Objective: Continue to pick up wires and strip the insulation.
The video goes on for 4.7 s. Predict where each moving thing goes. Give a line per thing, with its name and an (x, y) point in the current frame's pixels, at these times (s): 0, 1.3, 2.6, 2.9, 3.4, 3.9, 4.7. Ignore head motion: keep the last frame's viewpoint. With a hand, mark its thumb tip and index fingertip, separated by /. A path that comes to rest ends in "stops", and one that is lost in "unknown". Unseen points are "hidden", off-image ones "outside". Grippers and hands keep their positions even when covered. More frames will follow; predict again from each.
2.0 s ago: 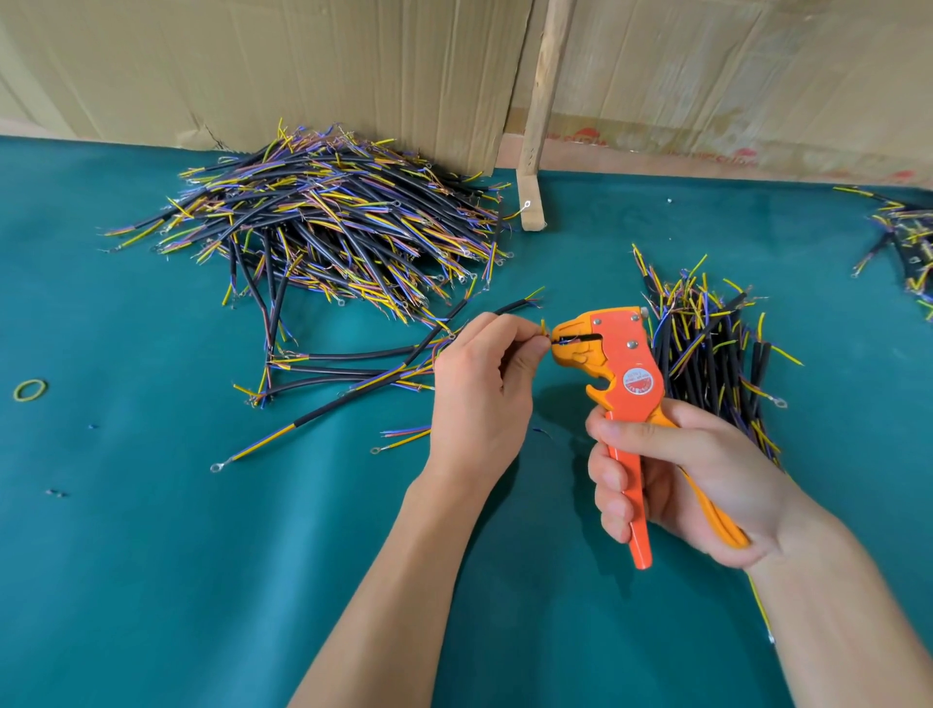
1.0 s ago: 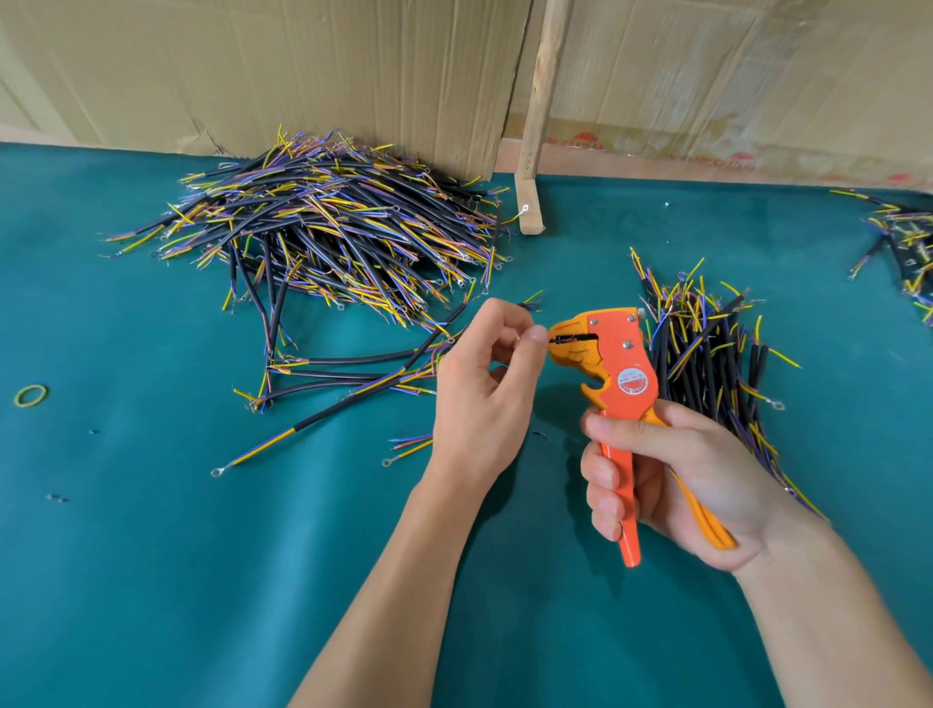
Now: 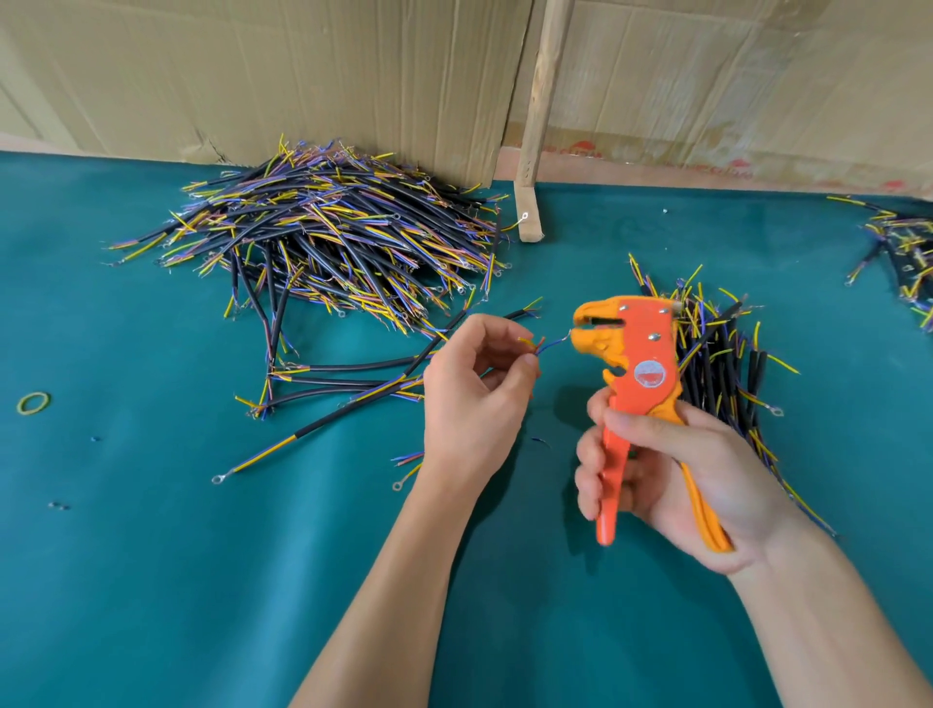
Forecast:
orange wire stripper: (643, 377) (692, 360) (610, 387) (613, 388) (619, 385) (632, 385) (631, 392)
black cable with coloured leads: (499, 368) (534, 392) (506, 362) (514, 359) (515, 355) (509, 359) (516, 369)
left hand: (520, 363)/(525, 346) (580, 393)/(583, 393) (530, 348)/(540, 345) (537, 358)/(543, 354) (541, 358)/(538, 349) (543, 365)/(557, 332) (541, 366)/(550, 354)
right hand: (594, 418)/(594, 423) (650, 396)/(625, 370) (580, 444)/(545, 429) (585, 442)/(552, 428) (592, 435)/(558, 423) (605, 435)/(571, 426) (610, 449)/(575, 440)

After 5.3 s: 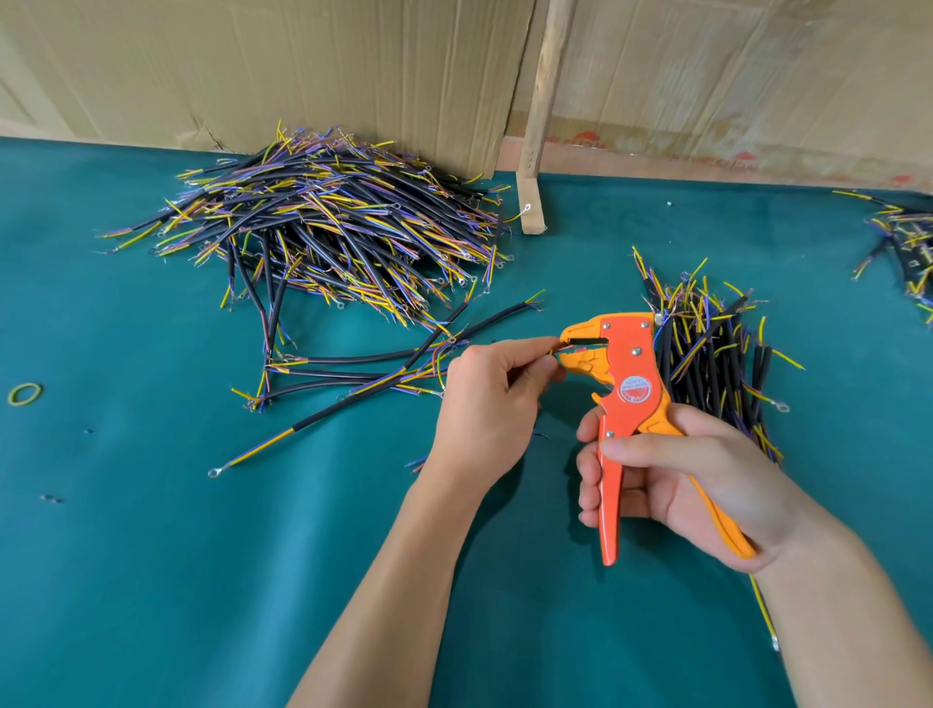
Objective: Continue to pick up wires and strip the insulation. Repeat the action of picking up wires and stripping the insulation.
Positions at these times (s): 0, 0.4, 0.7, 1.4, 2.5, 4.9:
orange wire stripper: (630, 391) (631, 390) (634, 389) (633, 387) (707, 356) (620, 376)
black cable with coloured leads: (518, 372) (519, 366) (519, 367) (517, 367) (532, 393) hidden
left hand: (541, 360)/(569, 353) (546, 363)/(544, 356) (544, 365)/(542, 362) (542, 365)/(539, 361) (573, 388)/(570, 386) (545, 228)/(553, 221)
right hand: (599, 453)/(573, 439) (596, 450)/(577, 442) (594, 441)/(587, 438) (597, 431)/(593, 432) (647, 391)/(632, 368) (599, 424)/(540, 395)

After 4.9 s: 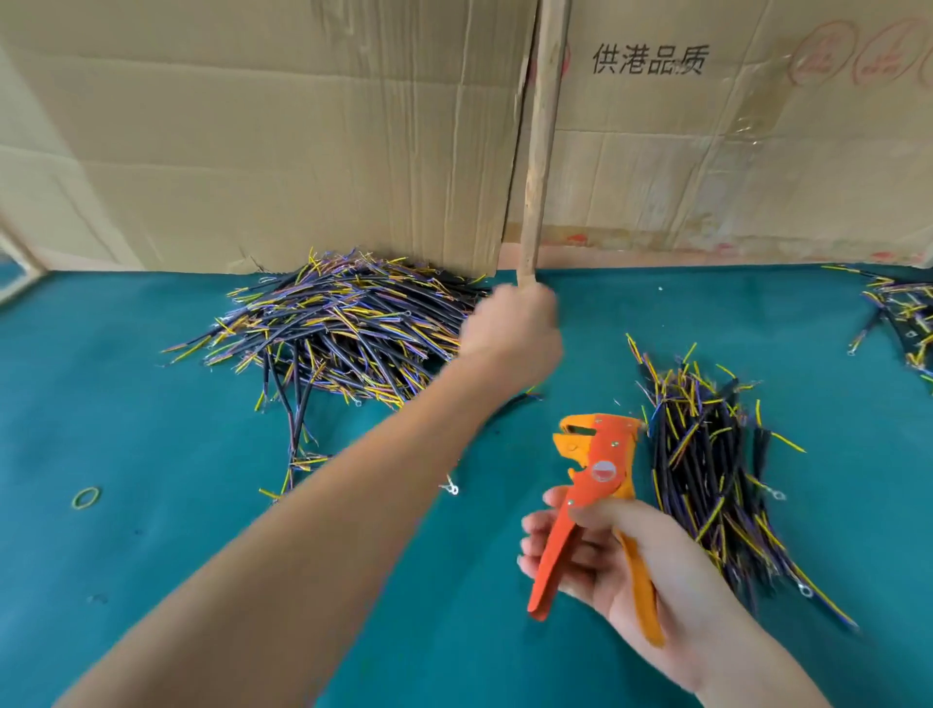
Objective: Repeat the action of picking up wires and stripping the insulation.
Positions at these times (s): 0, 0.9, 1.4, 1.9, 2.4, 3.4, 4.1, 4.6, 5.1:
orange wire stripper: (601, 473) (661, 455) (660, 455) (660, 454) (703, 443) (701, 437) (669, 443) (601, 513) (658, 448)
black cable with coloured leads: hidden hidden hidden (495, 262) (559, 510) (537, 464) (510, 436) (472, 467) (507, 546)
left hand: (535, 329)/(544, 321) (417, 313)/(430, 321) (429, 322)/(442, 328) (466, 279)/(473, 271) (533, 549)/(543, 521) (439, 510)/(457, 512) (405, 412)/(416, 424) (448, 391)/(448, 383) (547, 465)/(550, 468)
right hand: (581, 523)/(532, 490) (621, 492)/(595, 464) (619, 491)/(593, 466) (620, 492)/(592, 464) (666, 477)/(633, 446) (666, 469)/(615, 429) (639, 488)/(589, 444) (589, 572)/(524, 531) (629, 500)/(579, 456)

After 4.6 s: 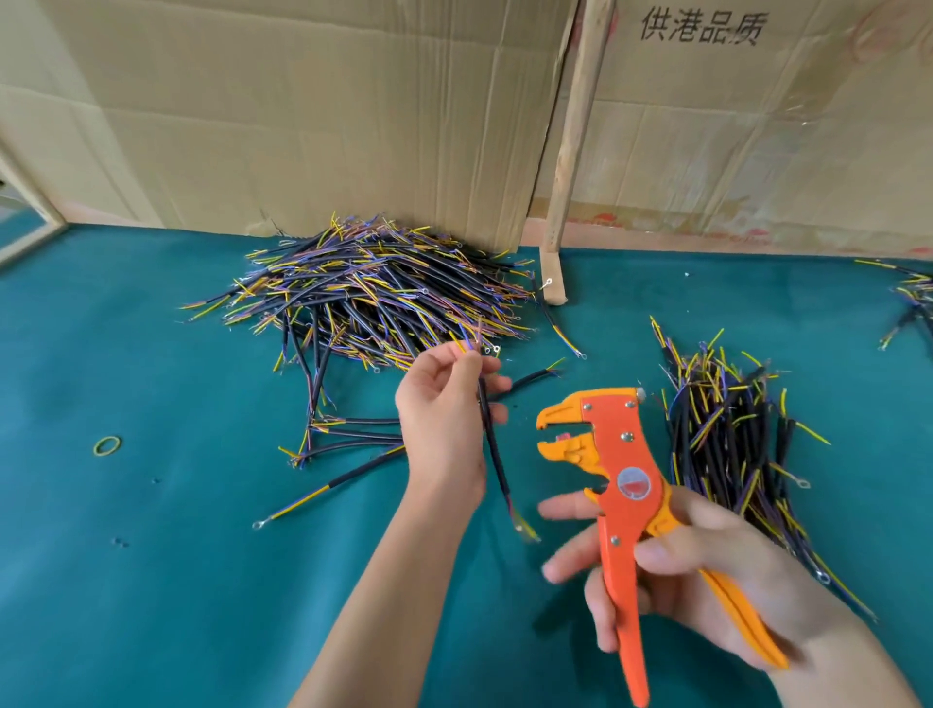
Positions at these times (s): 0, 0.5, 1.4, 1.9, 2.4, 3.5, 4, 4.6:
orange wire stripper: (628, 488) (689, 427) (680, 430) (659, 437) (666, 435) (663, 435) (660, 439) (622, 462)
black cable with coloured leads: (493, 438) (524, 517) (532, 514) (526, 526) (525, 530) (518, 525) (512, 538) (535, 414)
left hand: (471, 361)/(473, 353) (568, 440)/(572, 443) (570, 437)/(568, 437) (556, 439)/(566, 433) (567, 433)/(568, 448) (557, 435)/(566, 433) (525, 420)/(536, 422) (506, 415)/(524, 412)
right hand: (616, 543)/(546, 502) (656, 477)/(604, 432) (646, 480)/(596, 422) (622, 482)/(580, 427) (628, 479)/(583, 421) (627, 479)/(587, 422) (622, 485)/(590, 441) (584, 507)/(554, 484)

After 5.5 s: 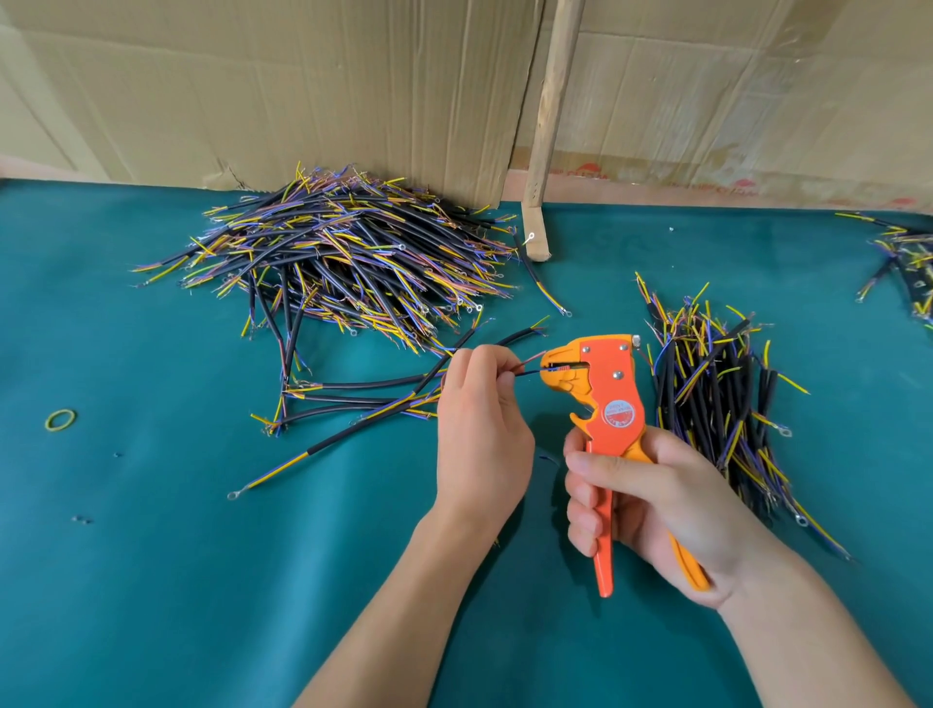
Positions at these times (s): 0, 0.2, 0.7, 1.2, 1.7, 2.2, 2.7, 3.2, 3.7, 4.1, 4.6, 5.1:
orange wire stripper: (612, 416) (614, 414) (653, 390) (609, 419) (613, 416) (611, 416) (612, 416) (610, 416) (610, 416) (612, 417) (626, 406) (705, 378)
black cable with coloured leads: (519, 374) (521, 372) (503, 378) (493, 393) (495, 396) (493, 395) (493, 395) (491, 395) (491, 396) (492, 396) (494, 396) (531, 414)
left hand: (492, 373)/(510, 368) (495, 373)/(514, 369) (493, 373)/(512, 370) (503, 377)/(520, 375) (509, 382)/(527, 378) (507, 382)/(525, 377) (507, 380)/(522, 377) (508, 380)/(520, 376) (507, 380)/(521, 375) (509, 380)/(522, 376) (514, 382)/(526, 379) (547, 409)/(566, 405)
right hand: (563, 466)/(562, 463) (562, 457)/(574, 464) (596, 442)/(586, 420) (570, 488)/(549, 463) (561, 459)/(566, 464) (562, 460)/(564, 466) (561, 459)/(568, 467) (560, 460)/(567, 469) (561, 461)/(566, 469) (557, 452)/(580, 473) (570, 450)/(576, 463) (649, 411)/(626, 383)

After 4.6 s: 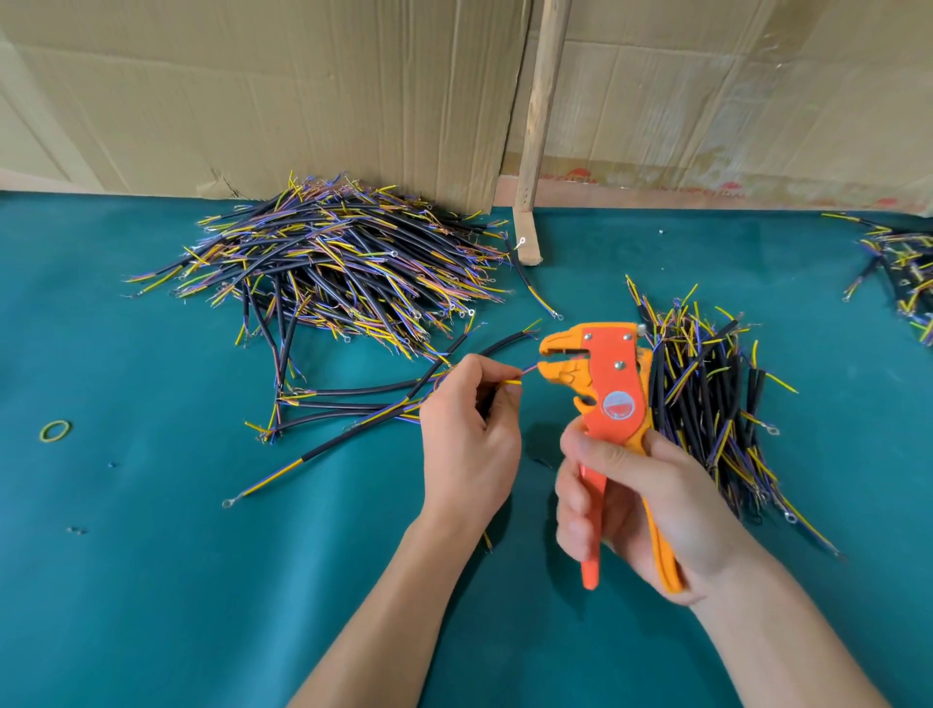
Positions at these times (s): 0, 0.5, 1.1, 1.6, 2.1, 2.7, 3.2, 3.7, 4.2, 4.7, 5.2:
orange wire stripper: (612, 407) (690, 379) (687, 381) (617, 410) (678, 393) (692, 407) (691, 403) (675, 383) (689, 380) (664, 384) (628, 391)
black cable with coloured leads: (485, 400) (522, 417) (514, 414) (524, 476) hidden hidden hidden hidden hidden hidden hidden
black cable with coloured leads: (525, 280) (525, 280) (525, 280) (525, 280) (525, 280) (532, 292) (564, 287) (608, 399) (575, 391) (576, 414) (549, 430)
left hand: (505, 386)/(517, 383) (538, 412)/(556, 407) (536, 404)/(549, 403) (550, 399)/(555, 403) (622, 379)/(628, 376) (520, 302)/(540, 279) (561, 279)/(563, 279) (549, 460)/(576, 454) (549, 479)/(564, 473) (538, 451)/(542, 454) (538, 346)/(553, 349)
right hand: (557, 451)/(566, 464) (636, 412)/(614, 385) (627, 418)/(611, 395) (583, 483)/(545, 448) (628, 437)/(575, 389) (624, 443)/(625, 408) (624, 432)/(628, 403) (636, 422)/(582, 394) (635, 416)/(619, 386) (626, 422)/(563, 390) (589, 438)/(541, 404)

